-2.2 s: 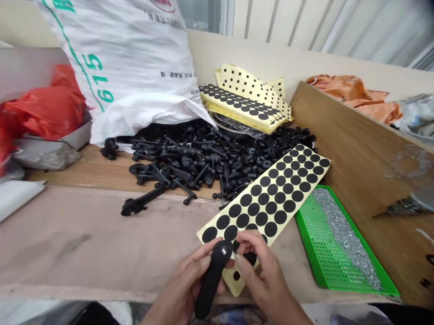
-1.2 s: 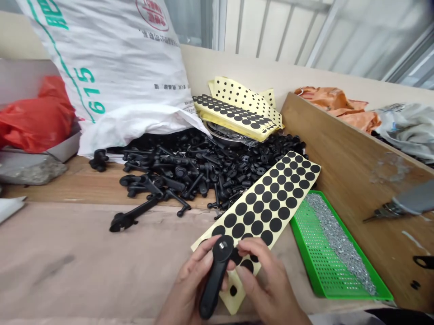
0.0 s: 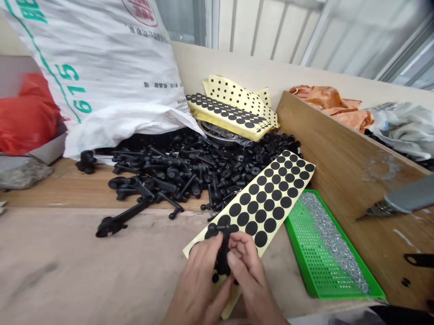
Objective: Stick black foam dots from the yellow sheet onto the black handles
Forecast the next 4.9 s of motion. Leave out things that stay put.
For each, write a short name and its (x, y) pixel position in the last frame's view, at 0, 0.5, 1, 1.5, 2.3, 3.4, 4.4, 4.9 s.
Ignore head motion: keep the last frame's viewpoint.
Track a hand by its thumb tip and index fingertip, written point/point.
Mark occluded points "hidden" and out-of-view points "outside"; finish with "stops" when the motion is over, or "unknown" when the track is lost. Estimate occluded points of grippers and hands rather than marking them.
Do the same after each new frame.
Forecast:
black foam dot: (226, 255) (211, 262) (216, 269) (215, 270) (215, 266) (217, 274) stops
left hand: (228, 269)/(222, 238) (208, 253)/(218, 239) (214, 276)/(217, 245) (215, 278)/(218, 249) (214, 273)/(217, 244) (216, 281)/(225, 253) (221, 279)/(223, 249) (222, 279)/(225, 248)
right hand: (232, 252)/(228, 239) (236, 264)/(221, 262) (237, 279)/(222, 258) (237, 283)/(222, 263) (237, 285)/(225, 257) (236, 281)/(225, 275) (241, 279)/(228, 262) (240, 284)/(228, 263)

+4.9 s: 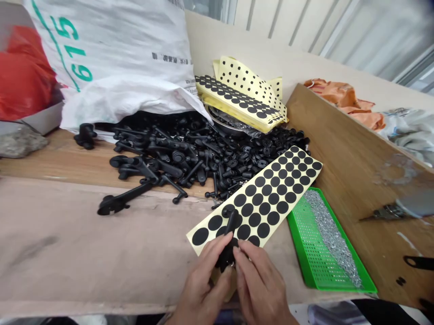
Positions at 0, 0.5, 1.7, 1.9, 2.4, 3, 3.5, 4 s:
black plastic crank handle: (229, 238) (234, 247) (237, 253) stops
black foam dot: (226, 259) (228, 268) (230, 271) (229, 271) (232, 274) (235, 280) (234, 274) (231, 270)
left hand: (226, 265)/(230, 236) (229, 277)/(235, 247) (234, 285)/(242, 253) (234, 285)/(242, 257) (235, 280)/(245, 264) (231, 272)/(241, 272) (237, 276)/(242, 273) (238, 276)/(239, 274)
right hand: (245, 271)/(235, 251) (244, 263)/(235, 269) (240, 273)/(247, 282) (243, 272)/(248, 283) (244, 268)/(247, 279) (243, 270)/(247, 282) stops

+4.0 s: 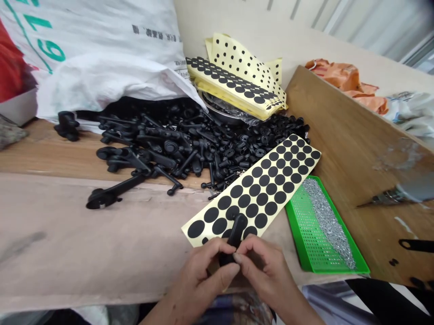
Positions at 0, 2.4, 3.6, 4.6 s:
black foam dot: (196, 228) (196, 228) (190, 232) (191, 242)
right hand: (238, 255)/(241, 269) (208, 230)/(199, 226) (205, 227)/(200, 236) (209, 235)/(205, 241)

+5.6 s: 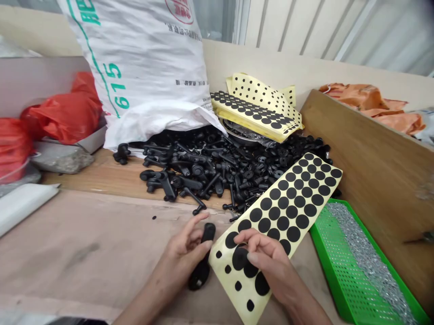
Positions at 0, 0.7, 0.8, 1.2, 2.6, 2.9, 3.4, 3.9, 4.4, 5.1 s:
black plastic crank handle: (203, 255) (213, 257) (218, 246) (216, 238) (238, 252) (237, 256) stops
black foam dot: (240, 258) (242, 262) (244, 264) (243, 255) (252, 254) (248, 253) stops
left hand: (212, 239)/(209, 217) (207, 270)/(212, 246) (212, 252)/(209, 230) (213, 237)/(218, 212) (241, 254)/(243, 238) (241, 251)/(247, 242) (240, 249)/(245, 242) (239, 250)/(246, 244) (238, 251)/(247, 246) (243, 255)/(247, 248)
right hand: (249, 256)/(253, 259) (252, 258)/(254, 259) (251, 262)/(253, 262) (262, 262)/(263, 261) (262, 255)/(267, 261) (258, 254)/(262, 260) stops

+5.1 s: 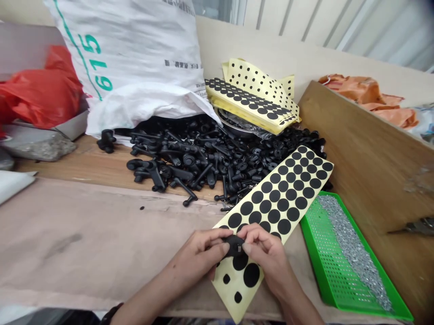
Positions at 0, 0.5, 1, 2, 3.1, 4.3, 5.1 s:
black plastic crank handle: (227, 247) (226, 246) (226, 250) (238, 270) hidden hidden hidden
black foam dot: (240, 261) (240, 261) (240, 261) (240, 261) (240, 261) (240, 263) (241, 273)
left hand: (232, 245)/(237, 238) (231, 247)/(237, 237) (237, 251)/(238, 240) (241, 247)/(234, 236) (198, 300)/(211, 274) (232, 280)/(239, 261) (197, 201)/(197, 206)
right hand: (244, 245)/(248, 251) (245, 247)/(250, 252) (244, 250)/(249, 254) (247, 255)/(239, 243) (252, 256)/(244, 256) (250, 259)/(246, 271) (252, 269)/(254, 278)

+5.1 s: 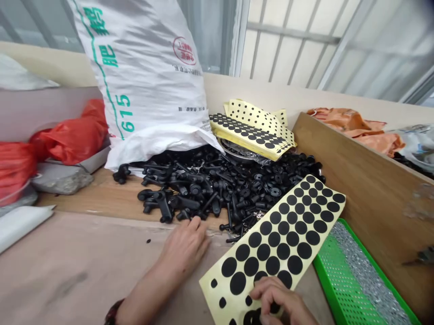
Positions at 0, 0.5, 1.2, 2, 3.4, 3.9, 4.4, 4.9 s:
black plastic crank handle: (190, 220) (186, 236) (231, 303) (236, 310) (239, 294) (236, 304) hidden hidden
black foam dot: (253, 319) (260, 316) (261, 289) (255, 292) (252, 292) (246, 301) hidden hidden
left hand: (204, 232)/(203, 237) (183, 239)/(183, 226) (245, 292)/(249, 271) (242, 284)/(249, 273) (254, 290)/(254, 289) (260, 311)/(257, 293) outside outside/(253, 323)
right hand: (264, 312)/(268, 324) (268, 307)/(273, 317) (271, 282)/(277, 295) (263, 288)/(271, 296) (264, 287)/(265, 300) (255, 296)/(240, 289) outside/(274, 314) (271, 322)/(257, 305)

